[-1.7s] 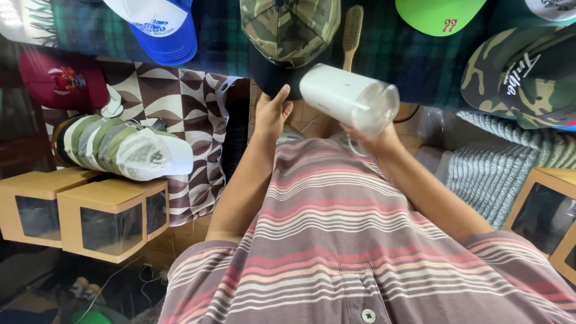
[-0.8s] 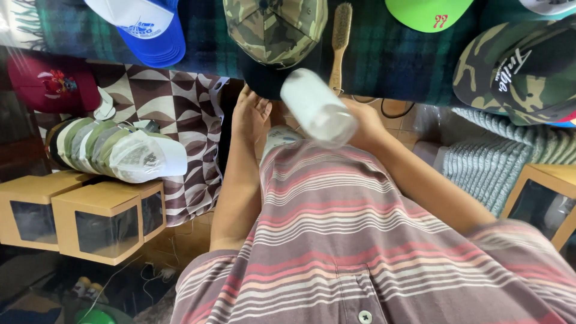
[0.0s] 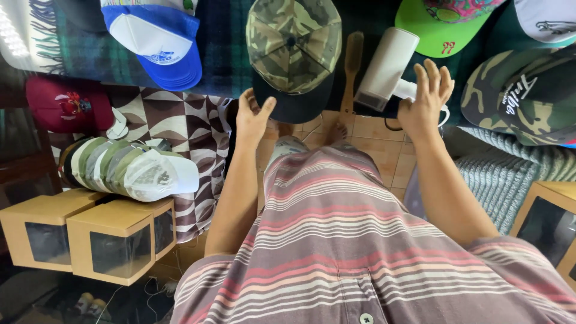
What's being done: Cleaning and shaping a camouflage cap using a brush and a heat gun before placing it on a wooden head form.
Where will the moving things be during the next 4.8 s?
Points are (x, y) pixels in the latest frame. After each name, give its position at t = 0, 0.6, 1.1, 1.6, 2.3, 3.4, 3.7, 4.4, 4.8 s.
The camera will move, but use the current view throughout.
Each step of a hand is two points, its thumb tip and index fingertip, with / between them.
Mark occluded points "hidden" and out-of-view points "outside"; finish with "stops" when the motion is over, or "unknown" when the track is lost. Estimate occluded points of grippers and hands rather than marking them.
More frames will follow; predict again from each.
camouflage cap with black brim and S logo: (293, 56) (293, 46) (293, 53) (306, 60) (299, 60) (294, 61) (292, 59) (290, 49) (289, 53)
left hand: (271, 100)/(253, 90) (242, 7)/outside outside (251, 58)/(260, 62) (256, 84)/(272, 91) (226, 89)/(231, 87) (282, 28)/(282, 3) (282, 2)/outside outside
right hand: (410, 102)/(416, 68) (317, 26)/(327, 2) (311, 8)/outside (337, 88)/(334, 85) (330, 93)/(319, 97) (386, 108)/(378, 101) (306, 31)/(312, 0) (300, 6)/outside (327, 9)/outside

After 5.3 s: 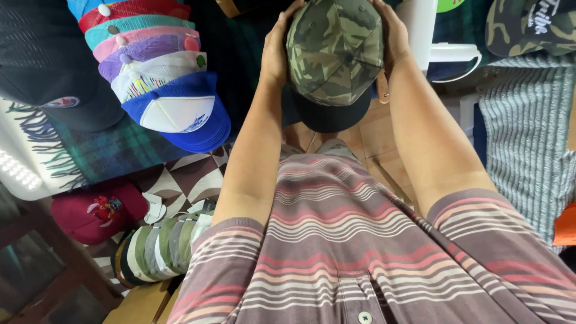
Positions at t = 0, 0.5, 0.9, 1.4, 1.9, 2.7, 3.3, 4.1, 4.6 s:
left hand: (282, 16)/(302, 2) (273, 27)/(292, 14) (271, 52)/(282, 43) (289, 90)/(304, 90) (295, 103)/(315, 109) (292, 96)/(285, 80) (357, 53)/(355, 31) (349, 70)/(352, 44) (343, 62)/(348, 39)
right hand: (379, 1)/(359, 3) (364, 22)/(356, 27) (367, 55)/(366, 60) (368, 74)/(355, 71) (374, 78)/(354, 78) (394, 30)/(390, 21) (349, 35)/(335, 14) (352, 36)/(338, 17) (353, 29)/(340, 12)

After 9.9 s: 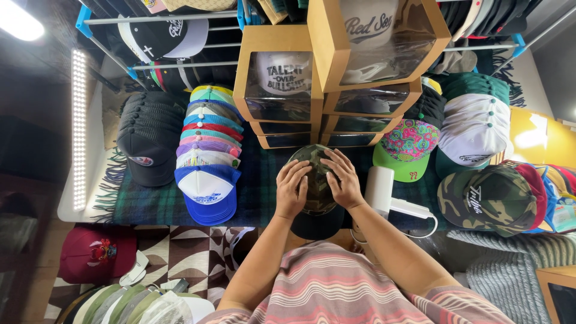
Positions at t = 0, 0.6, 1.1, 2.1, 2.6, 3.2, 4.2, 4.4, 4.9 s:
left hand: (304, 176)/(311, 166) (305, 176)/(311, 167) (304, 176)/(311, 167) (304, 176)/(311, 167) (302, 176)/(303, 161) (285, 166)/(289, 153) (298, 155)/(304, 146) (300, 155)/(307, 146) (301, 152)/(309, 147)

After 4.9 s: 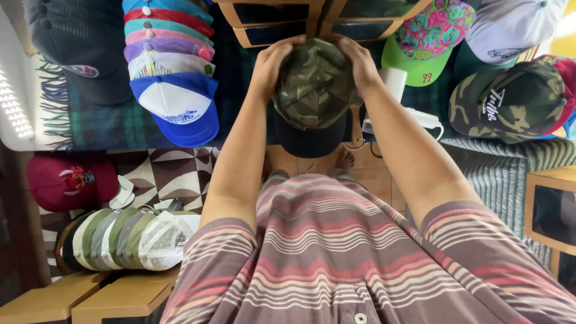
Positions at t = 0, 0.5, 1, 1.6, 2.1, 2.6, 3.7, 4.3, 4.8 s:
camouflage cap with black brim and S logo: (313, 95) (314, 96) (317, 94) (315, 84) (324, 58) (332, 66) (360, 71) (373, 93) (389, 133)
left hand: (293, 50)/(303, 43) (267, 79)/(272, 66) (288, 130)/(283, 129) (289, 126)/(288, 117) (287, 122)/(292, 118) (291, 127)/(298, 127) (278, 112)/(288, 109) (279, 120)/(298, 116) (322, 127)/(330, 123)
right hand: (340, 46)/(335, 40) (358, 72)/(349, 59) (341, 127)/(339, 124) (353, 119)/(349, 109) (392, 97)/(381, 100) (405, 96)/(396, 109) (367, 166)/(362, 165) (466, 123)/(470, 69) (433, 135)/(434, 137)

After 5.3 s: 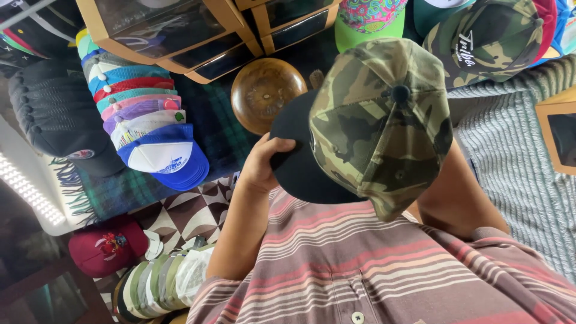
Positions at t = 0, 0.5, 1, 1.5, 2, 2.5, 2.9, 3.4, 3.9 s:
camouflage cap with black brim and S logo: (367, 128) (308, 96) (296, 92) (302, 93) (315, 96) (312, 92) (288, 101) (303, 153) (316, 119)
left hand: (299, 142)/(294, 141) (255, 148)/(251, 155) (253, 143)/(252, 145) (252, 135)/(254, 127) (263, 138)/(260, 137) (264, 137)/(263, 132) (241, 136)/(239, 124) (269, 142)/(259, 106) (270, 131)/(253, 105)
right hand: (399, 90)/(403, 95) (416, 60)/(372, 47) (423, 54)/(350, 60) (383, 153)/(366, 105) (409, 133)/(372, 86) (353, 161)/(378, 141) (357, 175)/(344, 149) (328, 174)/(319, 168) (339, 87)/(328, 107)

